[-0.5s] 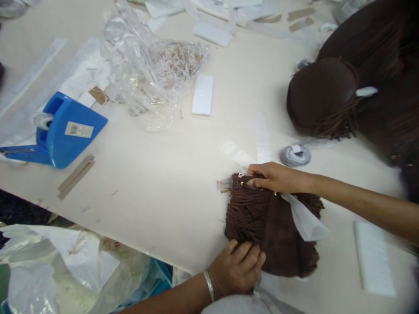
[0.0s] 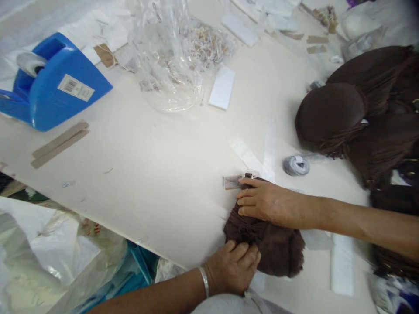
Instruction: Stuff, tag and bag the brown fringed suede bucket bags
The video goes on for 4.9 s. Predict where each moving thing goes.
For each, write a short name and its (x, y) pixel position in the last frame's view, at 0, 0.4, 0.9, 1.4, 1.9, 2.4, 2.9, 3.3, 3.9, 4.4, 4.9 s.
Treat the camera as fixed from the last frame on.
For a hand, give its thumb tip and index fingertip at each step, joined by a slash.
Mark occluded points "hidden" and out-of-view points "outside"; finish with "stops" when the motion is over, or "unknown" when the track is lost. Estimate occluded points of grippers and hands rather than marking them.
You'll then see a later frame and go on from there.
brown fringed suede bucket bag: (267, 235) (261, 222) (265, 232) (279, 233) (277, 232) (270, 226) (275, 227) (268, 221) (280, 234) (309, 267) (308, 265)
left hand: (253, 271)/(260, 257) (253, 271)/(259, 256) (254, 270)/(260, 261) (260, 275)/(266, 258) (267, 213)/(254, 202) (245, 202)/(240, 210) (258, 220)/(239, 217) (248, 215)/(237, 202) (256, 227)/(243, 214) (280, 293)/(299, 281) (244, 250)/(285, 262)

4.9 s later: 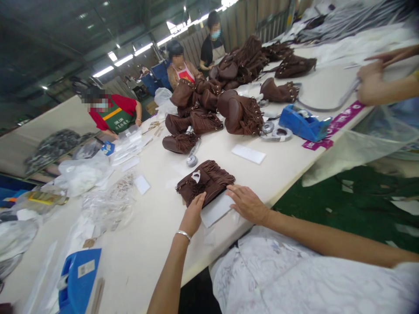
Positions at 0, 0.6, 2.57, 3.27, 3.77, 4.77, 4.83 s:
long translucent wrapping strip: (181, 170) (181, 170) (181, 170) (229, 207) (223, 209) (227, 213) (227, 213)
left hand: (194, 211)/(206, 192) (196, 212)/(210, 198) (215, 197)/(212, 194) (217, 203)/(216, 192) (207, 197)/(209, 187) (211, 200)/(213, 191) (211, 201)/(213, 191)
right hand: (232, 205)/(224, 193) (224, 203)/(222, 200) (244, 214)/(240, 211) (232, 211)/(232, 213) (232, 215)/(230, 216) (232, 208)/(233, 210) (232, 208)/(233, 209)

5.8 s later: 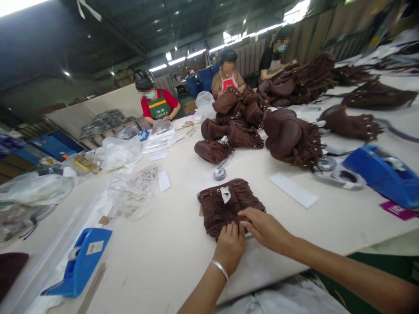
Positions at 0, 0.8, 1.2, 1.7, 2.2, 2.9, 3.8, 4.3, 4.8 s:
left hand: (239, 236)/(242, 226) (242, 236)/(238, 226) (239, 239)/(242, 227) (239, 238)/(242, 227) (237, 237)/(239, 226) (238, 236)/(235, 212) stops
right hand: (244, 228)/(238, 222) (236, 250)/(229, 246) (273, 285)/(260, 277) (257, 248)/(247, 236) (233, 210)/(226, 208) (239, 210)/(229, 196) (268, 271)/(269, 274) (264, 256)/(265, 262) (273, 284)/(272, 289)

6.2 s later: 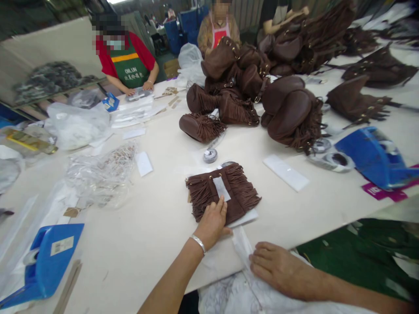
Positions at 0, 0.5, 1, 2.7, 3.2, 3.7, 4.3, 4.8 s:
brown fringed suede bucket bag: (223, 193) (224, 197) (223, 195) (229, 198) (227, 201) (226, 201) stops
rolled grey strap: (210, 155) (210, 155) (210, 155) (220, 148) (248, 142) stops
long translucent wrapping strip: hidden hidden (236, 238) (235, 209) stops
short translucent wrapping strip: hidden hidden hidden hidden (195, 169) (203, 161) (201, 159) (200, 161)
left hand: (231, 231)/(227, 204) (233, 230)/(227, 204) (231, 229)/(227, 205) (232, 213)/(227, 200) (232, 213)/(226, 200) (230, 213)/(226, 200) stops

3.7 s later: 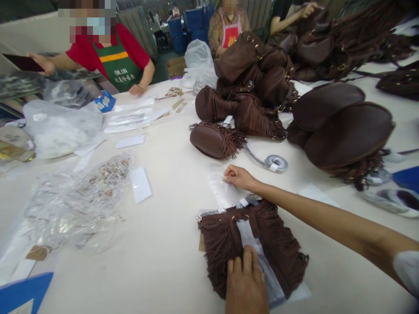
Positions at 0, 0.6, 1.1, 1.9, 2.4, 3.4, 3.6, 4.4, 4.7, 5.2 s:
short translucent wrapping strip: (219, 189) (218, 188) (217, 192) (204, 191) (204, 191) (204, 191) (204, 191) (204, 191) (204, 191) (214, 190)
left hand: (260, 273)/(253, 250) (259, 276)/(256, 252) (259, 277)/(256, 252) (261, 273)/(255, 251) (261, 277)/(257, 252) stops
right hand: (223, 180)/(223, 177) (211, 175)/(217, 174) (202, 179)/(205, 177) (217, 181)/(218, 180) (217, 178)/(218, 178) (216, 176)/(217, 177) (216, 176)/(216, 177) (216, 177)/(216, 177) (217, 177)/(217, 177) (213, 172)/(210, 156)

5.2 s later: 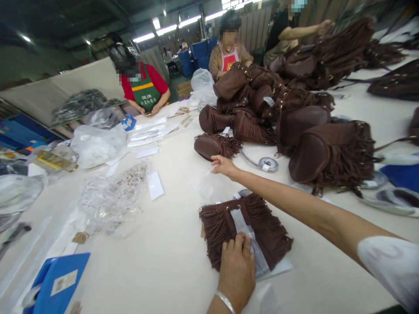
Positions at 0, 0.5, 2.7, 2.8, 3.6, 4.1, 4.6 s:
brown fringed suede bucket bag: (245, 233) (244, 233) (247, 233) (247, 237) (243, 237) (241, 241) (243, 242)
long translucent wrapping strip: (257, 255) (256, 256) (243, 228) (244, 230) (242, 232) (243, 234) (246, 239)
short translucent wrapping strip: (211, 185) (215, 190) (182, 204) (177, 200) (175, 152) (180, 164) (180, 164)
left hand: (251, 255)/(249, 236) (252, 256)/(251, 239) (253, 260)/(258, 243) (252, 260)/(258, 243) (251, 262)/(258, 248) (250, 258)/(249, 243) (252, 260)/(250, 246)
right hand: (212, 173)/(210, 160) (226, 175)/(221, 169) (180, 205)/(182, 202) (172, 195)/(175, 192) (174, 148)/(178, 147) (215, 201)/(214, 199) (242, 215)/(232, 204)

